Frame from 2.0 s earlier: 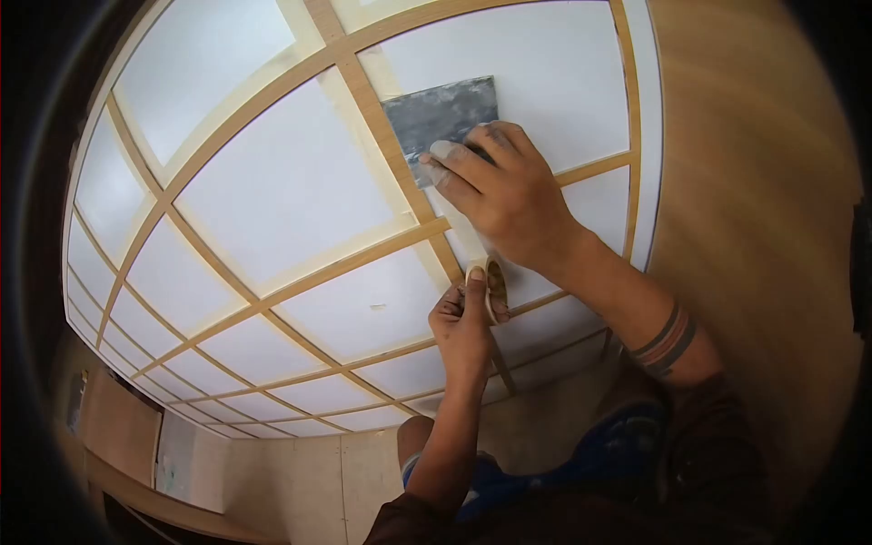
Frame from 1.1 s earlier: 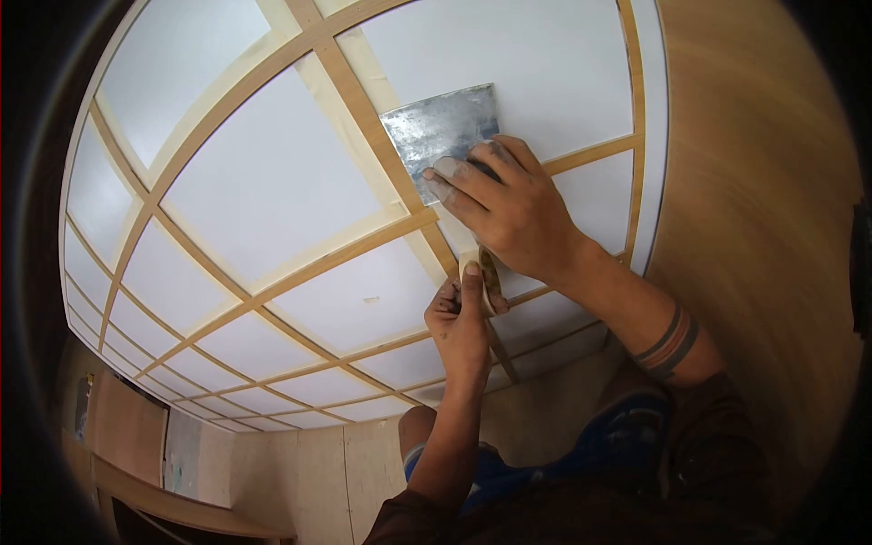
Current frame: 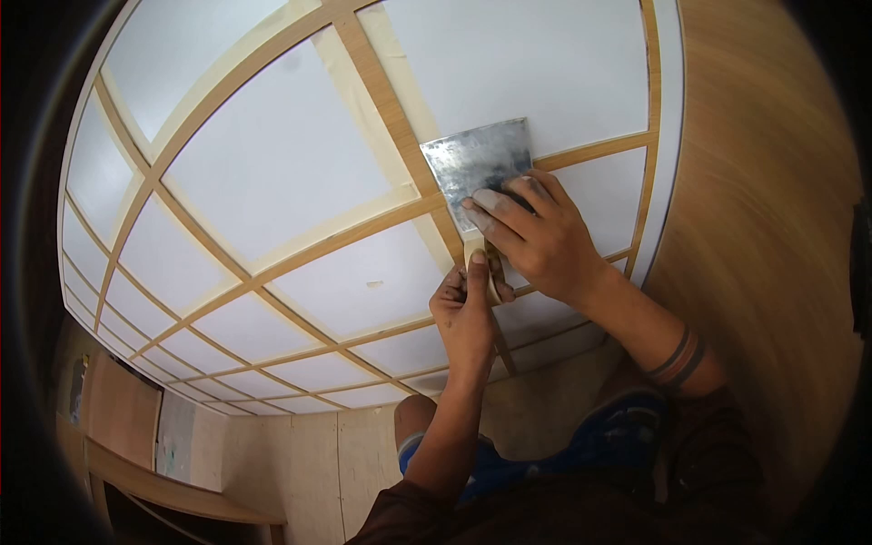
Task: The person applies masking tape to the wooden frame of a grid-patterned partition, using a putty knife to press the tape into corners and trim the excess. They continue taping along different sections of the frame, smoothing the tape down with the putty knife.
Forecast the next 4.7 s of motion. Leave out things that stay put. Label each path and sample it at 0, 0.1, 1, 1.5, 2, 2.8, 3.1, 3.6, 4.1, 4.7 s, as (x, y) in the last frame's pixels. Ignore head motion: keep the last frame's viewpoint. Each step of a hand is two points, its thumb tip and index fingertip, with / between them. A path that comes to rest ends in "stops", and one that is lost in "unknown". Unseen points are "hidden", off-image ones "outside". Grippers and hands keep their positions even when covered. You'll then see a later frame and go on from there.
metal putty knife: (480, 165) (481, 170) (485, 163) (479, 159) (482, 156) (476, 156) (480, 175) (404, 51) (446, 82) (480, 185)
roll of masking tape: (485, 268) (484, 269) (488, 286) (482, 285) (485, 302) (486, 282) stops
left hand: (477, 249)/(495, 253) (477, 251)/(495, 255) (485, 285)/(504, 296) (477, 266)/(499, 288) (484, 283)/(504, 307) (473, 250)/(497, 276) (472, 250)/(498, 274) (478, 246)/(500, 264) (479, 249)/(500, 267) (473, 252)/(500, 274)
right hand: (495, 236)/(474, 202) (496, 239)/(475, 205) (500, 227)/(484, 196) (496, 220)/(474, 194) (500, 224)/(480, 192) (492, 222)/(474, 189) (499, 234)/(478, 199) (457, 13)/(456, 29) (467, 133)/(448, 109) (497, 247)/(478, 215)

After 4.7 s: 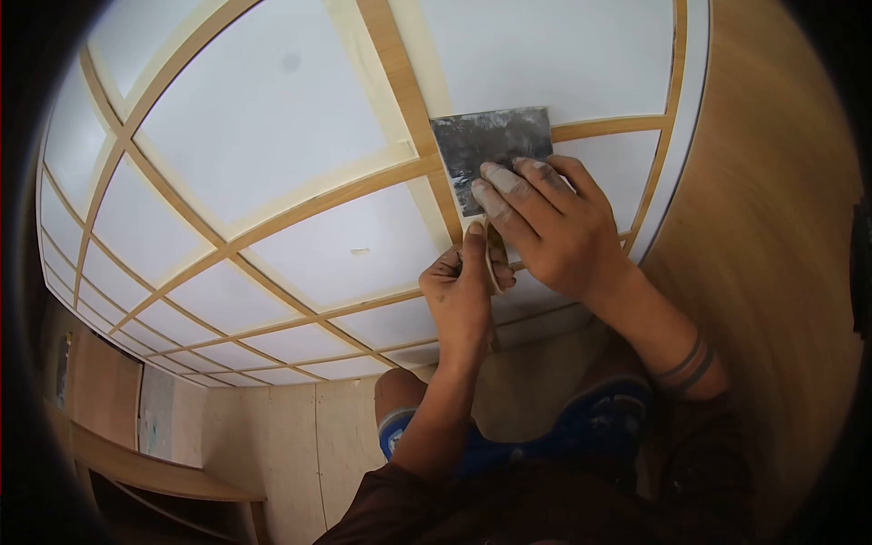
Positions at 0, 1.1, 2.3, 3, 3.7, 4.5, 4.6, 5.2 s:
metal putty knife: (490, 147) (498, 163) (483, 161) (482, 155) (470, 125) (471, 163) (471, 162) (466, 140)
roll of masking tape: (488, 252) (490, 255) (496, 266) (492, 256) (482, 256) (467, 249) (500, 247) (564, 320)
left hand: (473, 222)/(501, 248) (469, 230)/(504, 248) (489, 244)/(515, 242) (481, 233)/(505, 238) (476, 234)/(499, 241) (482, 234)/(489, 238) (539, 256)/(522, 257) (583, 337)/(579, 330)
right hand: (504, 218)/(486, 180) (511, 222)/(507, 199) (530, 197)/(513, 174) (529, 178)/(509, 154) (515, 121)/(505, 116) (527, 199)/(499, 176) (527, 197)/(499, 174) (532, 138)/(502, 118)

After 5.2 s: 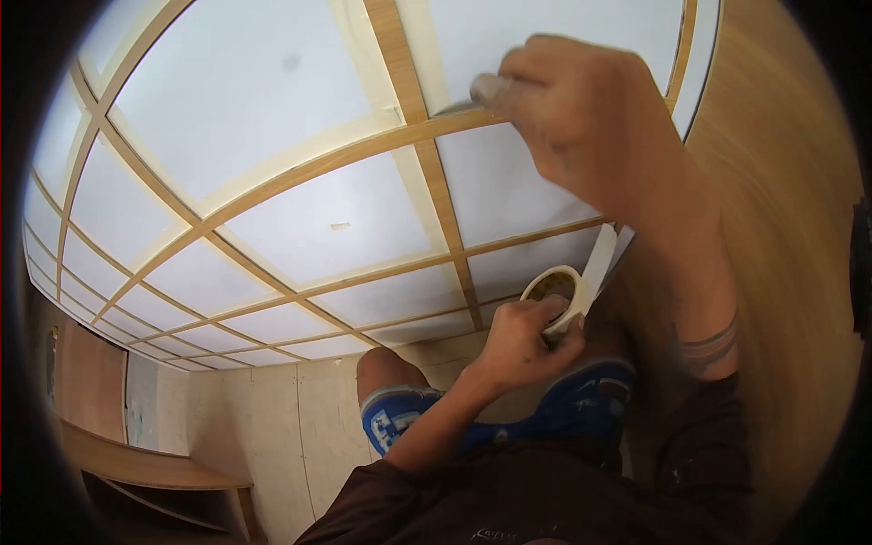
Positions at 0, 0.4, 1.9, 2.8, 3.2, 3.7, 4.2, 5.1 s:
metal putty knife: (461, 106) (512, 84) hidden hidden (690, 324) (724, 205) (727, 175) (726, 176)
roll of masking tape: (555, 301) (516, 319) (584, 301) (600, 305) (679, 189) (696, 67) (704, 55) (704, 51)
left hand: (574, 320)/(569, 312) (529, 326)/(526, 328) (536, 269)/(520, 236) (593, 228)/(593, 220) (670, 82)/(684, 65) outside outside outside
right hand: (533, 107)/(501, 84) (578, 66)/(540, 46) (580, 335)/(585, 324) (595, 317)/(603, 314) (657, 210)/(654, 212) (707, 73)/(685, 79) (718, 51)/(698, 59) (717, 52)/(698, 60)

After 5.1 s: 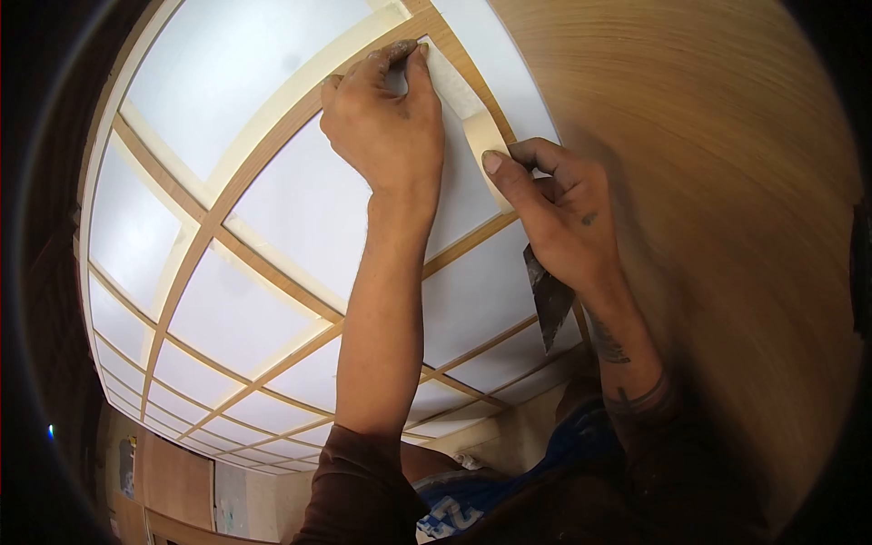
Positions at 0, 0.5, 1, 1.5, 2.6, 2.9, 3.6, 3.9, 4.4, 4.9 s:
metal putty knife: (549, 294) (542, 297) (540, 297) (556, 318) (578, 296) (573, 289) (563, 264) (560, 260) (556, 268) (560, 282)
roll of masking tape: (490, 158) (483, 159) (482, 157) (489, 164) (522, 225) (519, 224) (512, 195) (508, 193) (508, 198) (514, 208)
left hand: (419, 51)/(412, 45) (416, 48)/(412, 44) (420, 47)/(409, 44) (419, 43)/(371, 33) (418, 54)/(377, 44) (407, 57)/(369, 47) (417, 55)/(377, 41) (403, 51)/(366, 39) (440, 104)/(436, 68) (438, 114)/(412, 51)
right hand: (489, 160)/(490, 172) (482, 161)/(484, 174) (480, 161)/(482, 173) (498, 196)/(501, 198) (515, 176)/(544, 211) (513, 178)/(540, 196) (516, 164)/(535, 173) (523, 176)/(528, 166) (514, 168)/(536, 177) (521, 174)/(538, 189)

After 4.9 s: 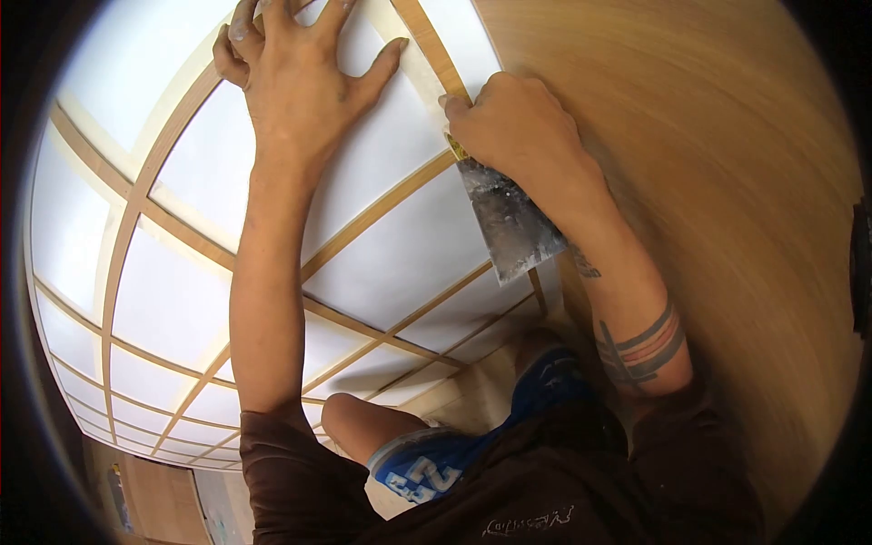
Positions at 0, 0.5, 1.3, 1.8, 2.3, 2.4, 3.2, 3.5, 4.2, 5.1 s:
metal putty knife: (511, 221) (506, 217) (530, 258) (536, 286) (534, 285) (536, 284) (541, 287) stops
roll of masking tape: (456, 144) (453, 141) (464, 155) (472, 161) (474, 164) (475, 165) (480, 163) stops
left hand: (374, 50)/outside (395, 57)/outside (425, 92)/(379, 4) (421, 90)/(375, 6) (429, 88)/(386, 7) (429, 88)/(384, 9) (446, 115)/(392, 29) (445, 116)/(395, 30) (448, 120)/(401, 38) (452, 122)/(401, 42)
right hand: (464, 107)/(482, 125) (459, 106)/(481, 122) (460, 116)/(492, 157) (463, 150)/(508, 194) (467, 152)/(509, 199) (467, 152)/(507, 199) (480, 149)/(506, 191) (481, 160)/(505, 190) (478, 159)/(506, 193) (477, 163)/(506, 200)

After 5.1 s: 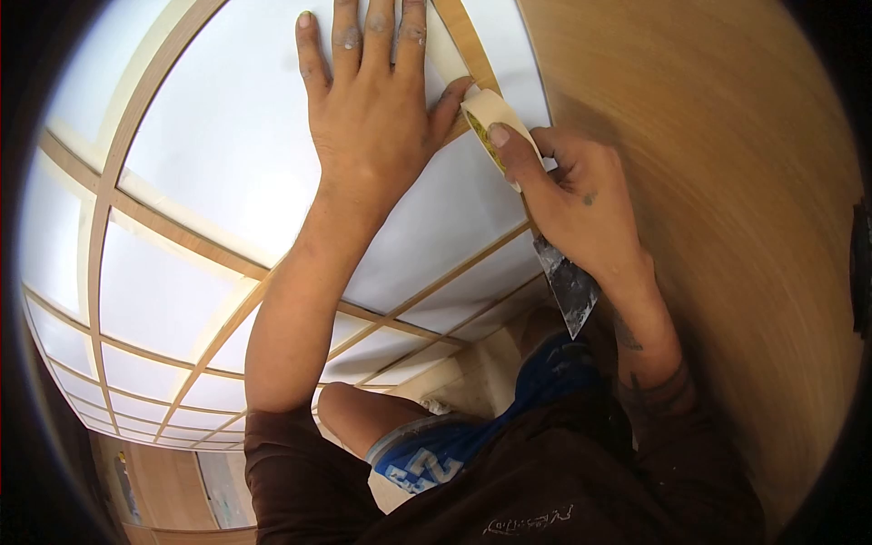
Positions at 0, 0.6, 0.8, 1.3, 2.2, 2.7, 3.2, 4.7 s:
metal putty knife: (568, 286) (570, 302) (572, 298) (568, 296) (575, 303) (581, 296) hidden hidden
roll of masking tape: (500, 136) (510, 170) (506, 166) (506, 165) (501, 169) (490, 185) (525, 178) (508, 167)
left hand: (462, 83)/outside (461, 88)/outside (467, 52)/outside (468, 101)/outside (454, 138)/(461, 104) (397, 7)/outside (290, 293)/(311, 230) outside
right hand: (494, 131)/(527, 177) (501, 153)/(536, 195) (503, 154)/(532, 191) (500, 154)/(525, 187) (515, 156)/(526, 185) (508, 157)/(523, 196) (581, 148)/(565, 139) (619, 222)/(599, 202)

